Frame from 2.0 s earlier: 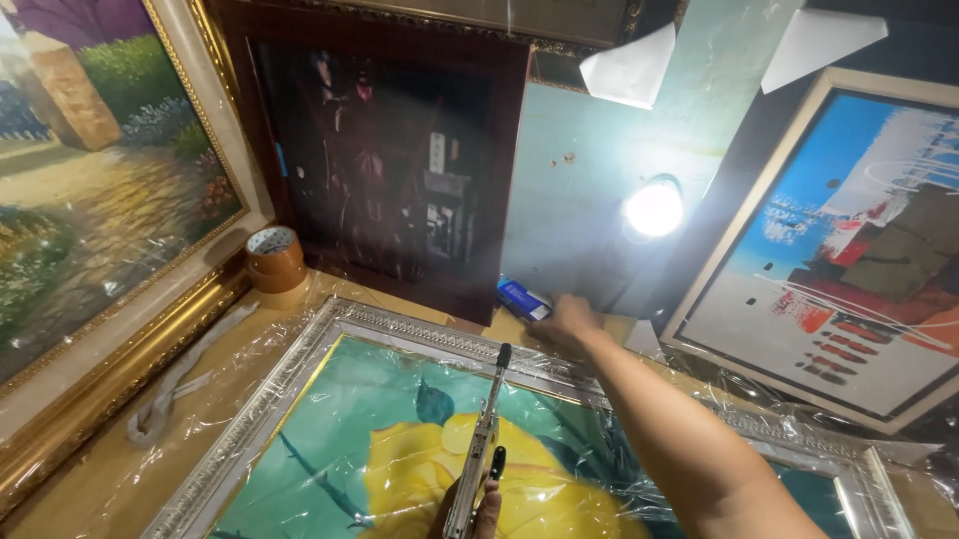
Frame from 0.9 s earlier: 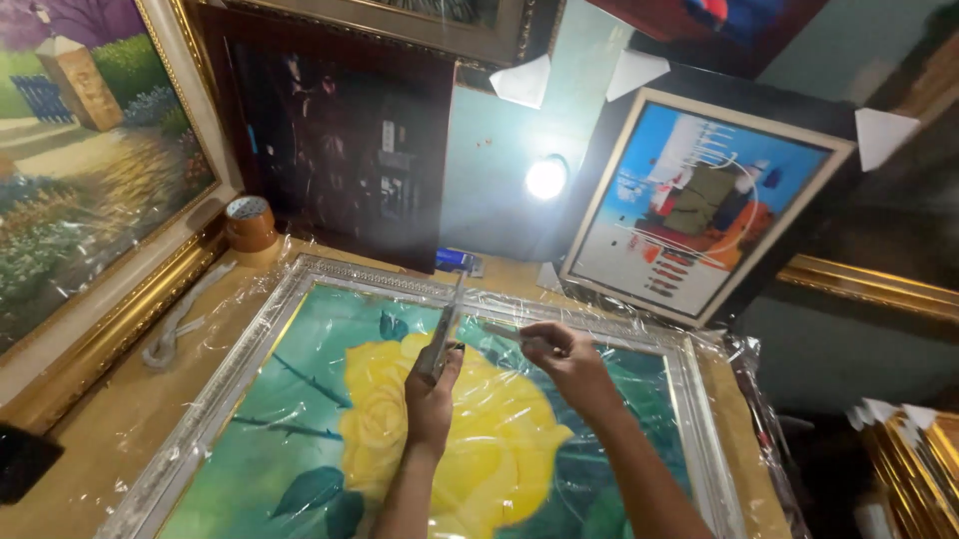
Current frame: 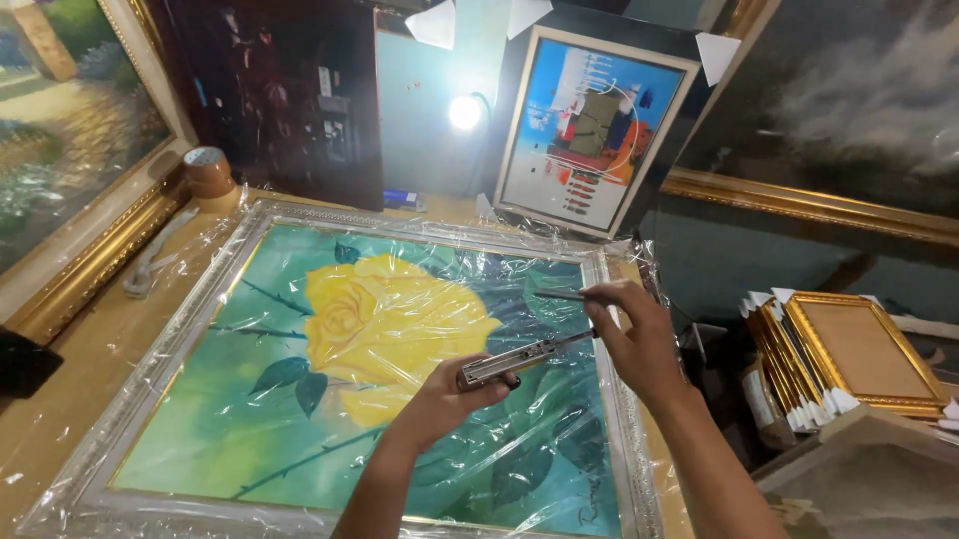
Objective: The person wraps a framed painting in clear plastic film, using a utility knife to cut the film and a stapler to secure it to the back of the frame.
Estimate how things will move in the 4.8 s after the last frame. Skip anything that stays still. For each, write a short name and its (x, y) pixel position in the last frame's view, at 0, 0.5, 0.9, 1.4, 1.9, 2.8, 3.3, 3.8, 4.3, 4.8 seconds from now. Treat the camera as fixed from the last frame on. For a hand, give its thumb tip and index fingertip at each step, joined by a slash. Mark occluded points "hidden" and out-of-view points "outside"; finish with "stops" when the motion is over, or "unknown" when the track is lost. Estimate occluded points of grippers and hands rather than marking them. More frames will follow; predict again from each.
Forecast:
metal staple gun: (508, 364) (531, 384) (533, 370) (531, 361) (529, 364) (437, 300) (426, 309) (418, 316) (450, 322) (503, 438)
strip of staples: (559, 295) (555, 373) (528, 369) (528, 362) hidden hidden hidden hidden hidden hidden
left hand: (509, 391)/(513, 381) (546, 413)/(539, 399) (550, 397)/(544, 385) (545, 380)/(544, 367) (542, 378)/(544, 367) (449, 318)/(450, 310) unknown
right hand: (585, 308)/(579, 296) (577, 372)/(561, 361) (567, 349)/(564, 322) (553, 331)/(554, 323) (541, 344)/(543, 334) (510, 235)/(505, 236) (447, 202)/(450, 203) (440, 200)/(427, 215) (514, 269)/(458, 310) (581, 410)/(528, 432)

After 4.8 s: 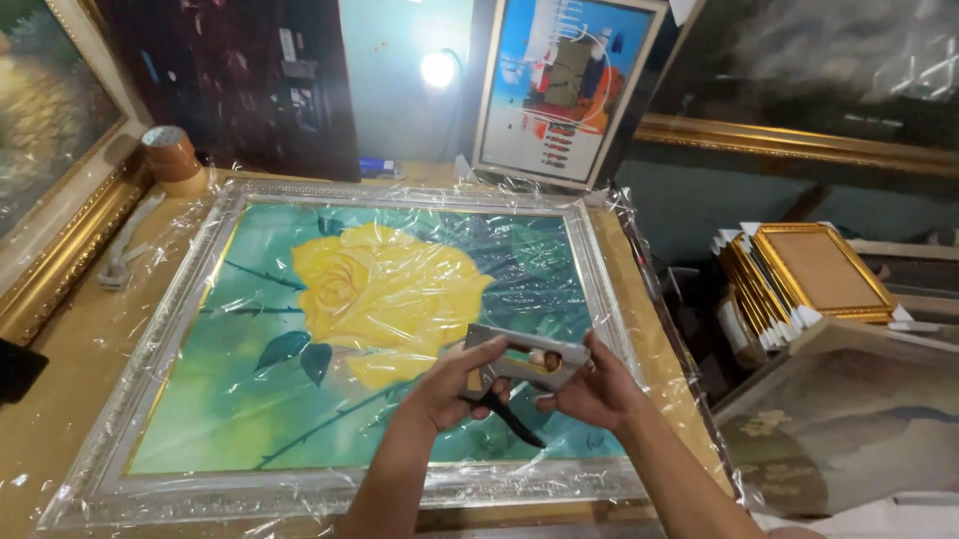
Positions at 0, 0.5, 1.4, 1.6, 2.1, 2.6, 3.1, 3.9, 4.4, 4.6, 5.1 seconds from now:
metal staple gun: (521, 367) (672, 414) outside outside (710, 498) (698, 454) (704, 461) (705, 433) (689, 428) stops
clear plastic film sheet: (382, 317) (382, 317) (382, 317) (382, 317) (382, 317) (382, 317) (382, 317) (382, 317) (402, 309) stops
left hand: (505, 338)/(515, 357) (566, 464)/(550, 442) (543, 525)/(558, 497) (548, 508)/(555, 500) (559, 511)/(562, 503) (550, 517)/(554, 509) (551, 520)/(555, 513) (547, 527)/(544, 513) (175, 531)/outside (112, 524)/outside (59, 520)/outside
right hand: (588, 335)/(543, 360) (718, 426)/(710, 452) outside outside (714, 536)/outside (699, 498)/(714, 506) (718, 532)/(728, 504) (775, 459)/(755, 472) (762, 393)/(760, 405) (774, 407)/(763, 415) (769, 422)/(765, 425)

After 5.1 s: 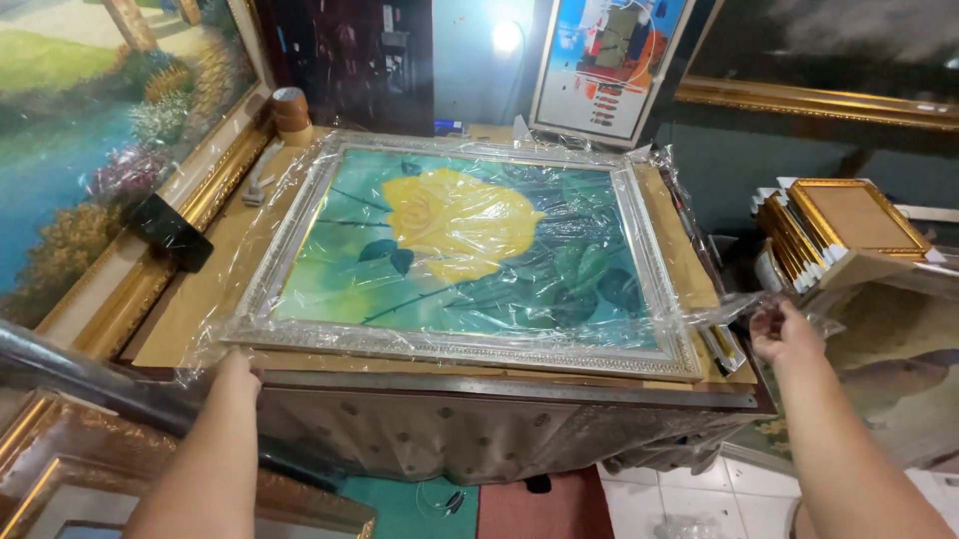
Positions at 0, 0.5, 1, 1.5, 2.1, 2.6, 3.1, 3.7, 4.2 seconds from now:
left hand: (237, 349)/(229, 366) (177, 333)/(159, 339) (199, 339)/(203, 360) (146, 345)/(143, 372) (160, 361)/(170, 371) (458, 393)/(435, 371) (714, 395)/(678, 366) (767, 353)/(721, 332) (774, 271)/(737, 256)
right hand: (781, 303)/(778, 306) (788, 334)/(793, 339) (636, 344)/(662, 324) (519, 369)/(529, 342) (520, 372)/(530, 343) (601, 382)/(613, 353) (803, 407)/(795, 376) (844, 327)/(830, 309) (792, 263)/(774, 249)

